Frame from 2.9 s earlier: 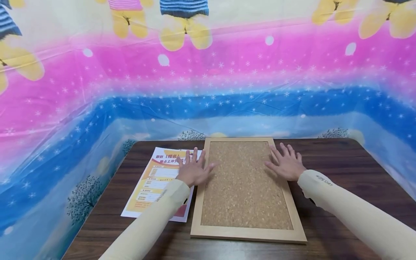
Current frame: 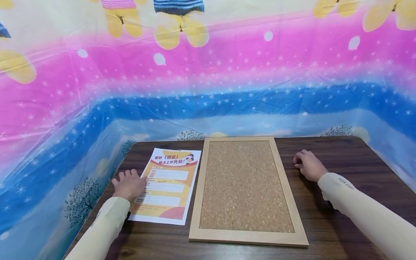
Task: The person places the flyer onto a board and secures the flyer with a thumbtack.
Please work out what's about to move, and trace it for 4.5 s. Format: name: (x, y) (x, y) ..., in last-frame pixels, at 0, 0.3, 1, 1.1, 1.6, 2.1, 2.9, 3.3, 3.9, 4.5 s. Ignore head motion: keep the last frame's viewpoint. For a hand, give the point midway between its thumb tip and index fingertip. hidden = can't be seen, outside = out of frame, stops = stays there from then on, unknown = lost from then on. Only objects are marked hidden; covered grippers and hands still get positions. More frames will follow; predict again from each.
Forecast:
orange and white printed flyer: (164, 185) (164, 185) (164, 185) (164, 185) (164, 183) (164, 182) (162, 170) (168, 166) (183, 167) (188, 164)
left hand: (140, 173) (138, 174) (138, 179) (138, 179) (140, 180) (136, 176) (134, 163) (139, 158) (152, 154) (157, 153)

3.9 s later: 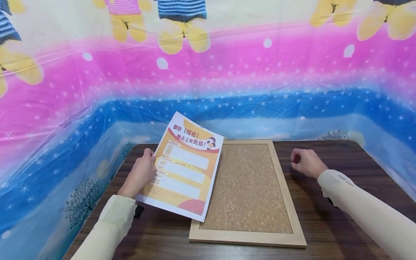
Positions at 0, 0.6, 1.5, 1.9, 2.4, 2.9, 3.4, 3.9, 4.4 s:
orange and white printed flyer: (184, 168) (188, 165) (205, 168) (210, 171) (221, 178) (221, 175) (225, 172) (236, 175) (240, 182)
small metal thumbtack: (291, 163) (291, 162) (290, 156) (289, 154) (285, 150) (285, 151) (284, 151) stops
left hand: (154, 155) (158, 154) (177, 157) (183, 159) (193, 163) (191, 166) (197, 167) (203, 164) (210, 171)
right hand: (285, 161) (285, 162) (283, 155) (282, 153) (279, 151) stops

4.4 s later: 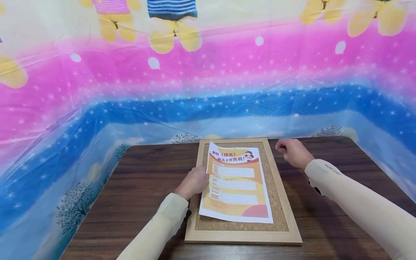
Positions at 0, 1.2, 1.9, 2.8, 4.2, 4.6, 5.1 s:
small metal thumbtack: (276, 148) (254, 147) (243, 149) (239, 148) stops
left hand: (205, 172) (203, 182) stops
right hand: (271, 149) (249, 147) (239, 149) (233, 147) stops

